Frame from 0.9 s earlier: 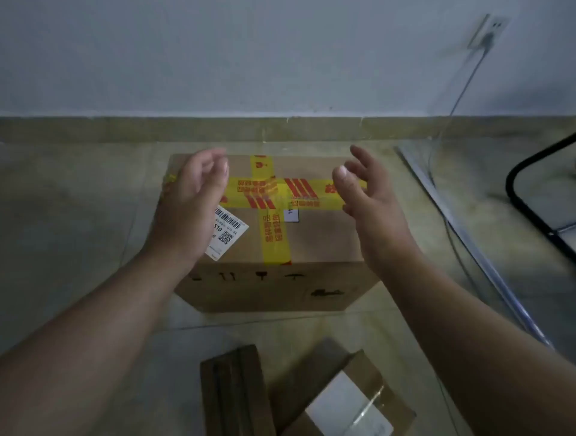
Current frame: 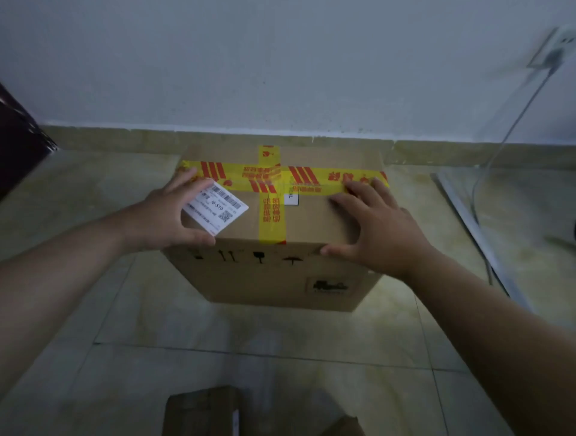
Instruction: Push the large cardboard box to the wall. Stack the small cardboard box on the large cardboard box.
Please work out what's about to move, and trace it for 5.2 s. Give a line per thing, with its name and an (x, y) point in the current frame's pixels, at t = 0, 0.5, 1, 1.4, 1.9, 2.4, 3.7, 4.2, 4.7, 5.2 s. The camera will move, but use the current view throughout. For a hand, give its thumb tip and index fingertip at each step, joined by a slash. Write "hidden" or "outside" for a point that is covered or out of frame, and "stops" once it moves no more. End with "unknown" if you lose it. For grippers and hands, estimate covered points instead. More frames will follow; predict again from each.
large cardboard box with yellow tape: (281, 229) (268, 167) (262, 141) (261, 138) (265, 133) (272, 137) stops
small cardboard box with blue-striped tape: (203, 415) hidden hidden hidden hidden hidden outside (218, 324) (281, 103) (278, 40)
left hand: (219, 241)/(214, 176) (225, 158)/(215, 123) (227, 123)/(218, 95) (228, 112)/(219, 87) (232, 101)/(223, 79) (233, 104)/(218, 76) (179, 415)/(175, 411) (195, 307)/(200, 294) (276, 29)/(259, 52) (249, 2)/outside
right hand: (322, 250)/(332, 194) (300, 164)/(320, 119) (291, 131)/(309, 92) (291, 117)/(306, 95) (296, 111)/(305, 85) (287, 106)/(313, 84) outside/(232, 378) (197, 340)/(219, 292) (292, 73)/(310, 56) (280, 28)/(280, 24)

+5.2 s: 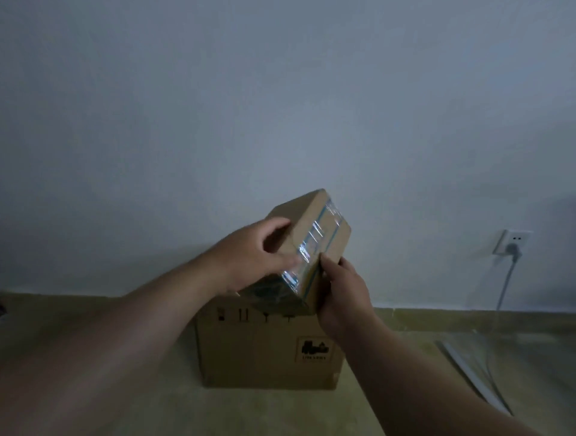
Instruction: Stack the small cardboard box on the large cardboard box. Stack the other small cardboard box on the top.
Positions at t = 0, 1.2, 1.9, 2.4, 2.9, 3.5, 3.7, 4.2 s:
small cardboard box with blue-striped tape: (301, 250) (283, 263) stops
small cardboard box with white label: hidden hidden hidden hidden hidden outside outside (289, 196)
left hand: (306, 262)/(295, 221) (243, 290)/(227, 262) outside outside outside outside (293, 342)/(233, 339) (255, 182)/(230, 183)
right hand: (318, 260)/(313, 251) (323, 307)/(340, 297) outside outside outside outside (441, 369)/(426, 342) (333, 192)/(359, 184)

